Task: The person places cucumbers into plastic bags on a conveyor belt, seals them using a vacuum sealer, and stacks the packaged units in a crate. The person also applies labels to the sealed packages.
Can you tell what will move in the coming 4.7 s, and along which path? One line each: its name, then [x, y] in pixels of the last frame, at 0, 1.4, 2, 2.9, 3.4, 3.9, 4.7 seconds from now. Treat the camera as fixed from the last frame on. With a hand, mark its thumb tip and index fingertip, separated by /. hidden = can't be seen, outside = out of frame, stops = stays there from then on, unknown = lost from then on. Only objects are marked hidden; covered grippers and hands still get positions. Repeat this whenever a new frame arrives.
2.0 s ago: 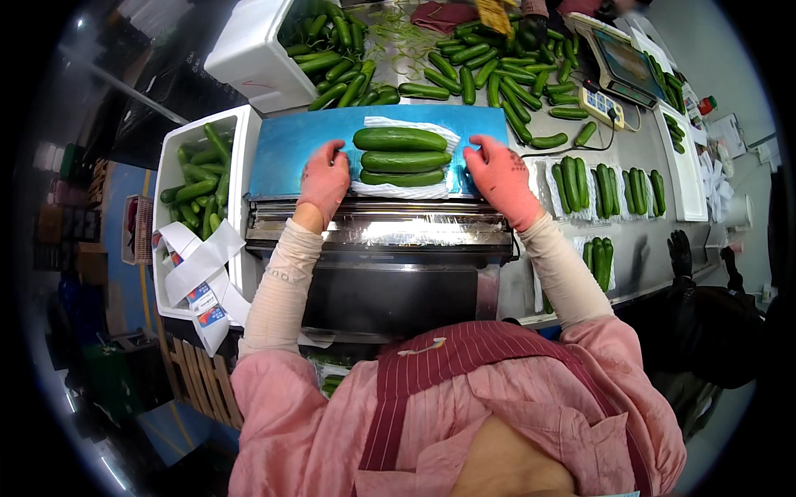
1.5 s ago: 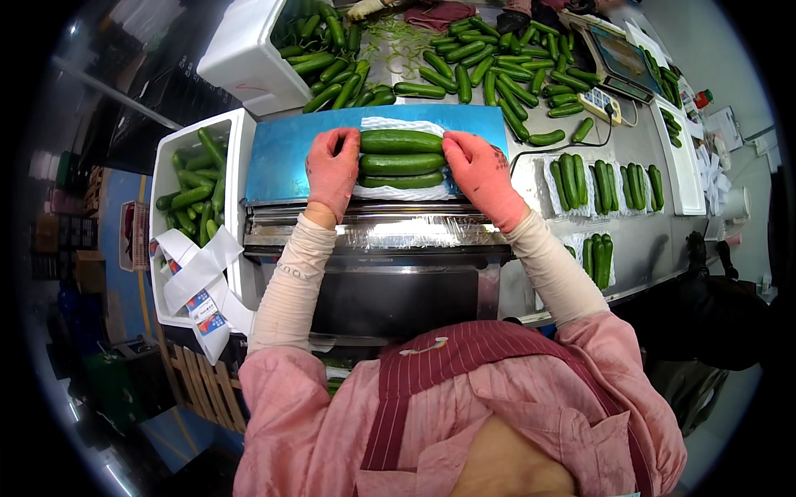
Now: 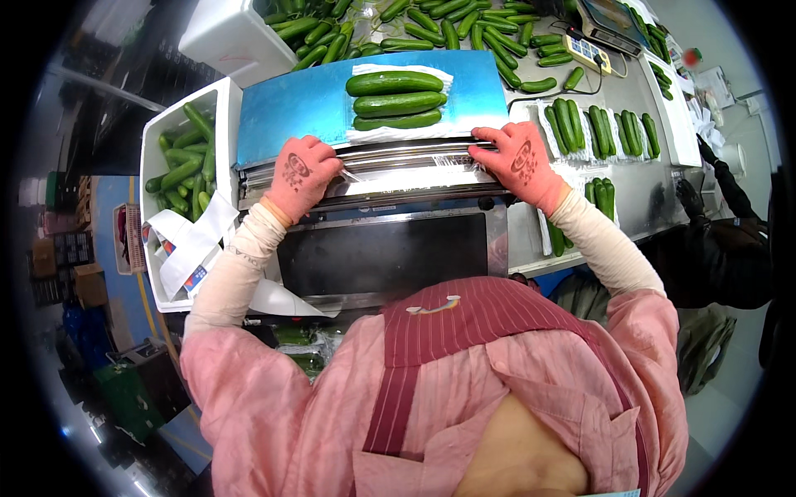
three-cucumber pack on white foam net: [397, 101] [395, 112] [463, 179] [418, 268] [438, 307] [435, 304] [368, 403]
clear plastic wrapping film: [404, 174] [393, 129] [443, 187] [390, 172] stops
left hand: [337, 171]/[335, 167] [347, 93]/[344, 81] [421, 118]/[422, 129] [366, 263]/[369, 259] [451, 294]/[431, 239] [410, 297]/[373, 281] [356, 405]/[338, 411]
right hand: [490, 157]/[479, 151] [453, 88]/[450, 94] [524, 160]/[506, 155] [443, 218]/[427, 210] [428, 246]/[418, 249] [459, 291]/[440, 239] [354, 400]/[358, 394]

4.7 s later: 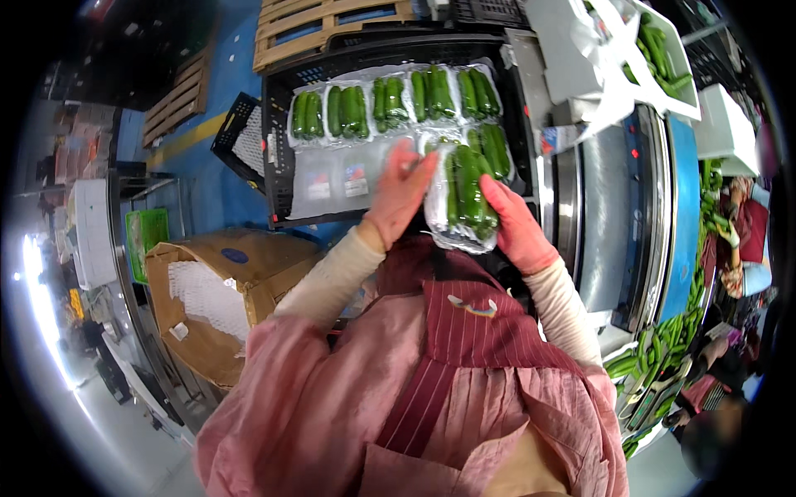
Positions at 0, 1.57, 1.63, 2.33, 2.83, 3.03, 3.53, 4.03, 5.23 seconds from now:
three-cucumber pack on white foam net: [464, 194] [328, 154] [318, 177] hidden hidden hidden hidden hidden hidden
three-cucumber pack on white foam net: [572, 373] [572, 373] [572, 373] [572, 373] [558, 354] [559, 354] [580, 376] [681, 258] [680, 239]
left hand: [432, 170]/[410, 140] [280, 166]/[256, 157] [294, 148]/[271, 135] [587, 363]/[616, 345] [570, 363]/[584, 344] [573, 360]/[584, 342] [600, 372]/[594, 361] [700, 228]/[689, 214] [693, 209]/[685, 207]
right hand: [491, 180]/[467, 179] [298, 187]/[318, 181] [312, 186]/[331, 183] [532, 372]/[522, 367] [539, 355]/[526, 353] [540, 358]/[533, 354] [563, 388]/[554, 391] [681, 284]/[669, 289] [679, 251]/[693, 253]

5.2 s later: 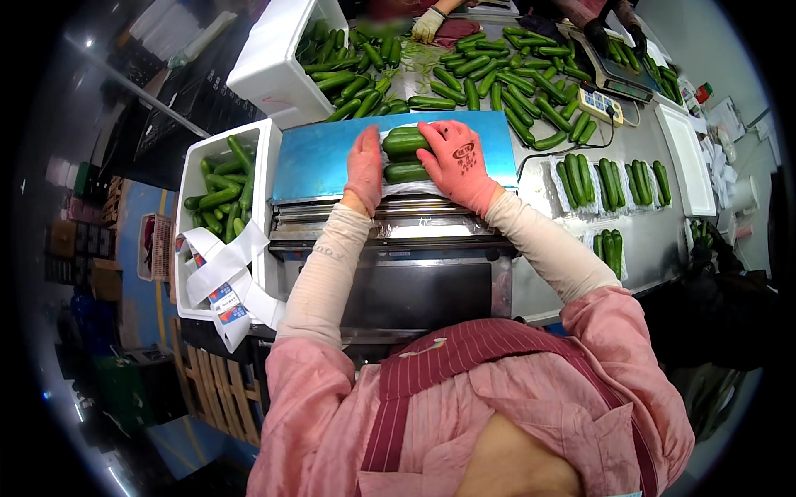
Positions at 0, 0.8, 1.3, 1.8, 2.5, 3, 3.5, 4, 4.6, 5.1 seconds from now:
three-cucumber pack on white foam net: [408, 155] [424, 156] [423, 158] [426, 158] [426, 158] [422, 154] [422, 176] [451, 211] [422, 280] [417, 317]
clear plastic wrapping film: [410, 226] [410, 226] [410, 226] [410, 226] [425, 172] [422, 166] [421, 189] [443, 218] [400, 234] [400, 232]
left hand: [370, 126]/[376, 125] [396, 131]/[395, 127] [404, 134]/[401, 135] [332, 218]/[336, 196] [310, 158]/[318, 159] [380, 137]/[390, 123] [375, 145]/[378, 148] [409, 160]/[409, 166] [375, 254]/[343, 249] [380, 334]/[383, 328]
right hand: [422, 154]/[422, 126] [454, 125]/[458, 115] [440, 134]/[439, 131] [525, 214]/[503, 187] [535, 166]/[526, 159] [462, 131]/[463, 127] [471, 143]/[460, 156] [514, 188]/[497, 192] [462, 265]/[459, 269] [436, 287]/[434, 284]

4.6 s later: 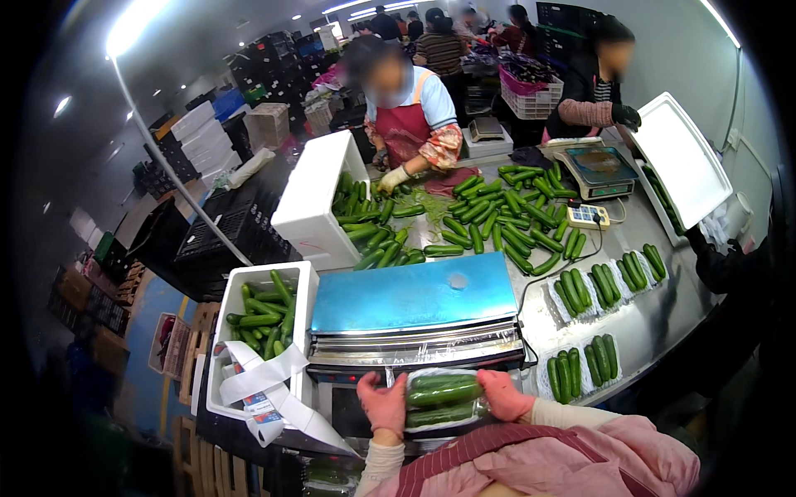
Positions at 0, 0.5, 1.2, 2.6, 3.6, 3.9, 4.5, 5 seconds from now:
three-cucumber pack on white foam net: [443, 399] [439, 431] [480, 473] outside outside hidden hidden hidden
left hand: [402, 376]/[374, 373] [404, 446]/[408, 441] [465, 476]/[457, 454] outside outside [452, 437]/[418, 414] [564, 352]/[539, 330] [569, 351]/[545, 338]
right hand: [477, 381]/[475, 385] [455, 403]/[454, 401] [463, 434]/[447, 423] [440, 464]/[427, 456] [561, 397]/[572, 376] [571, 398]/[565, 406] [579, 373]/[574, 381] [581, 377]/[576, 377]

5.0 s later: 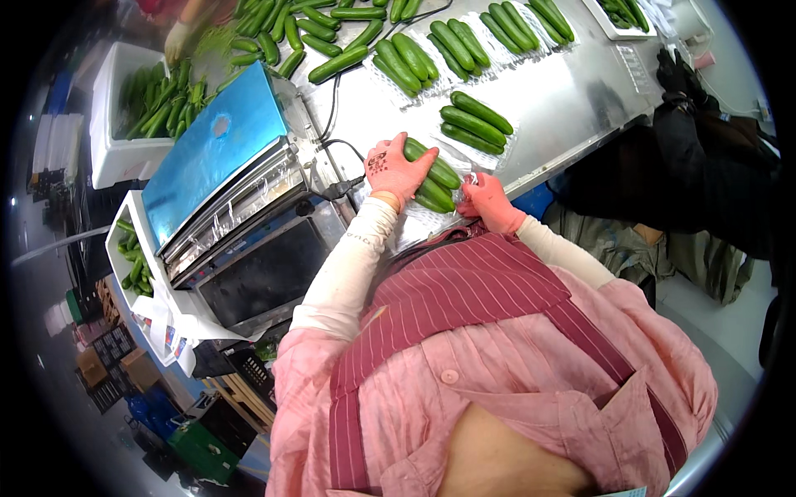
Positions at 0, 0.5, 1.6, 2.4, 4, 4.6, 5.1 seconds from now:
three-cucumber pack on white foam net: [432, 178] [339, 124] [224, 146] [216, 155] [197, 160] [215, 156] [224, 182]
clear plastic wrapping film: [243, 211] [243, 211] [243, 211] [243, 211] [180, 129] [236, 160] [245, 186]
left hand: [435, 153]/[402, 135] [321, 83]/[283, 81] [188, 137]/[195, 128] [191, 143]/[195, 133] [133, 177]/[134, 160] [183, 157]/[191, 143] [180, 166]/[192, 163]
right hand: [465, 184]/[461, 182] [400, 110]/[393, 110] [235, 118]/[237, 105] [201, 131]/[202, 119] [215, 69]/[210, 61] [243, 106]/[250, 107] [268, 117]/[264, 123]

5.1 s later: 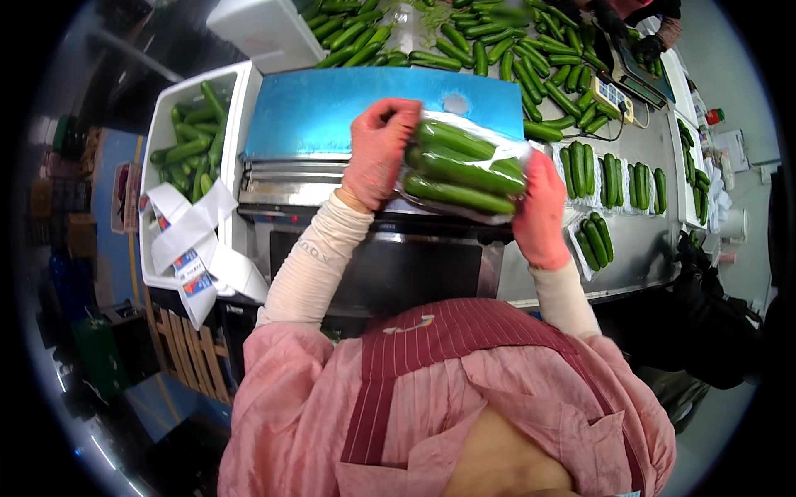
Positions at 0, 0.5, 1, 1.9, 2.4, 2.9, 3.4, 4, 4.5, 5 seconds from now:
three-cucumber pack on white foam net: [463, 169] [432, 259] [411, 292] [336, 364] [337, 394] [343, 378] [343, 379] [332, 392] stops
long white strip of labels: [194, 244] [194, 244] [194, 244] [194, 244] [194, 244] [194, 244] [194, 244] [194, 244] [179, 261] [151, 292]
clear plastic wrapping film: [448, 180] [385, 212] [396, 191] hidden hidden hidden hidden hidden hidden hidden
left hand: [418, 108]/[420, 115] [379, 225]/[335, 211] [353, 282]/[358, 279] [336, 365]/[311, 346] [325, 387]/[321, 406] [330, 377]/[332, 386] [337, 371]/[333, 389] [311, 368]/[313, 376] [295, 276]/[284, 278] [284, 314]/[315, 302]
right hand: [535, 153]/[514, 148] [481, 258]/[475, 229] [443, 242]/[436, 244] [361, 312]/[325, 307] [398, 348]/[375, 338] [398, 351]/[378, 339] [386, 353]/[369, 339] [371, 349]/[353, 331] [271, 295]/[258, 238] [317, 328]/[317, 330]

